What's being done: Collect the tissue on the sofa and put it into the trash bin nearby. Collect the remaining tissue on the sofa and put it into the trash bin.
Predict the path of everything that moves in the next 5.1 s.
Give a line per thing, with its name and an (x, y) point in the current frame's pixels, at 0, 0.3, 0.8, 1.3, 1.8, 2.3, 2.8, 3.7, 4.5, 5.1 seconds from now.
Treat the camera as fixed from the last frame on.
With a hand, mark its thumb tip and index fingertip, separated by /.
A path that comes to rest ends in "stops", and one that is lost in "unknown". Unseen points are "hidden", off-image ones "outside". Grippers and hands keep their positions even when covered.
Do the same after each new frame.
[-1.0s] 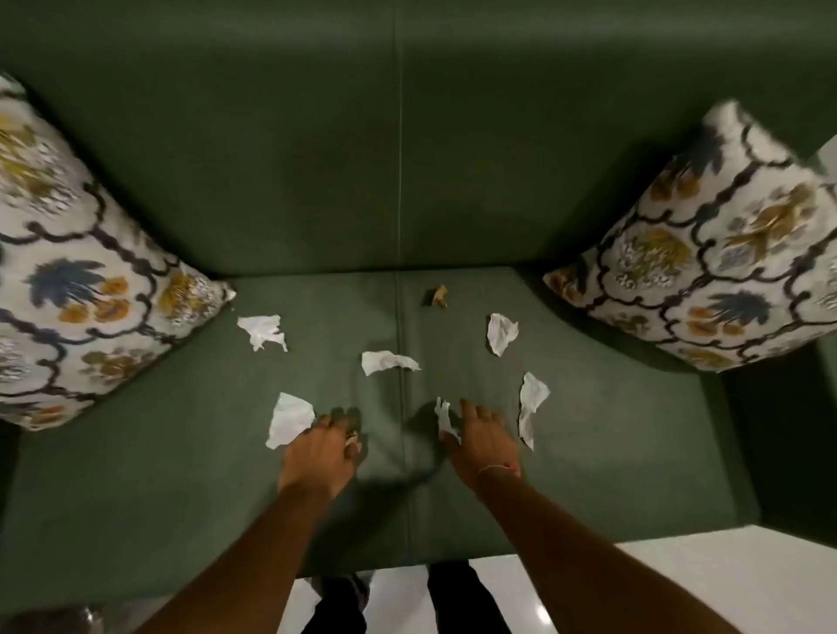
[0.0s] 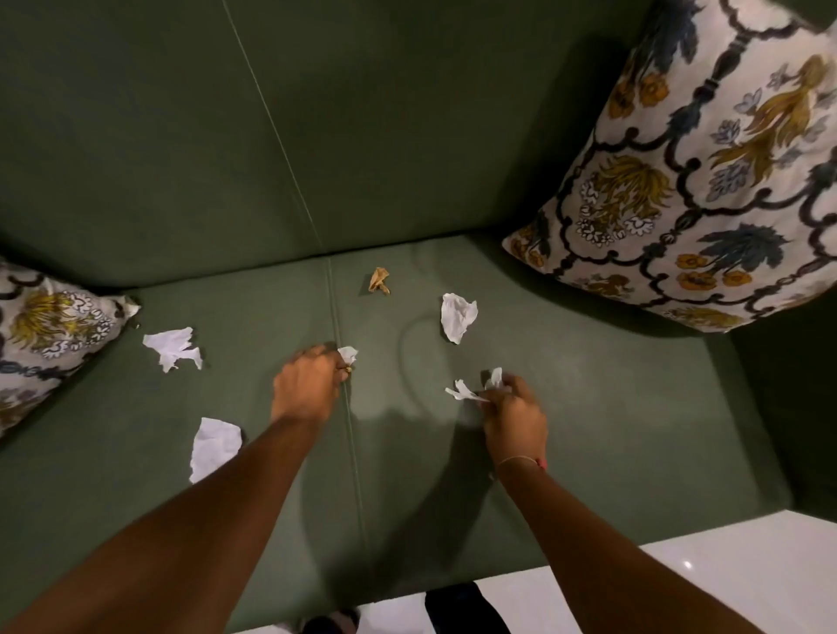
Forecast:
twisted white tissue: (347, 356) (314, 414) outside outside hidden hidden hidden hidden hidden hidden
small white tissue strip: (464, 392) (442, 412) outside outside hidden hidden hidden hidden hidden hidden
long white tissue: (494, 382) (454, 463) outside outside hidden hidden hidden hidden hidden hidden
flat white tissue: (214, 447) (214, 447) (214, 447) (214, 447) (214, 447) (214, 447) (228, 454) (179, 431) outside hidden
torn white tissue: (173, 348) (173, 348) (173, 348) (173, 348) (173, 348) (173, 348) (173, 348) (161, 415) outside hidden
crumpled white tissue: (458, 316) (458, 316) (458, 316) (458, 316) (458, 316) (458, 316) (461, 329) (312, 388) outside hidden
brown paper scrap: (379, 280) (379, 280) (379, 280) (379, 280) (379, 280) (379, 280) (379, 280) (318, 382) (73, 593) outside
left hand: (342, 374)/(341, 367) (320, 405)/(319, 393) outside outside outside (118, 522)/(128, 490) (224, 467)/(223, 455) (168, 412)/(167, 403) outside outside
right hand: (487, 400)/(484, 387) (454, 430)/(458, 417) outside outside outside (252, 451)/(252, 425) (458, 341)/(454, 313) (315, 390)/(296, 387) outside outside

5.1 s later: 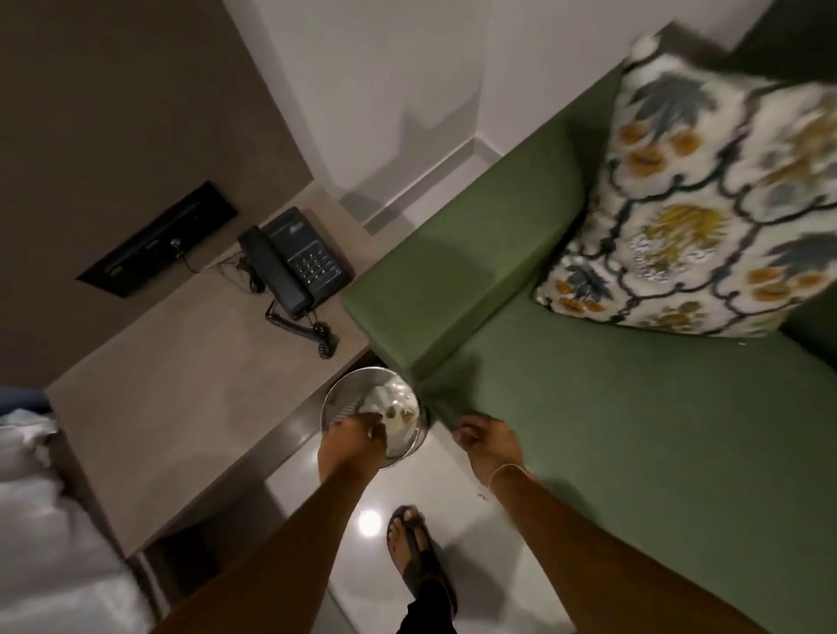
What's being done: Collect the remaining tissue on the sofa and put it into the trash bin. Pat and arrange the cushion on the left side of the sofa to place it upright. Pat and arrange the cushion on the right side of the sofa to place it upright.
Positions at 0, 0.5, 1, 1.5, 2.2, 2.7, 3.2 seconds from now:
floral patterned cushion: (713, 203) (714, 215) (777, 229) outside outside stops
left hand: (380, 422)/(382, 423) (625, 291)/(572, 249) (688, 279)/(668, 233) (764, 336)/(725, 287) outside outside outside
right hand: (456, 441)/(455, 429) (817, 298)/outside outside outside outside outside outside

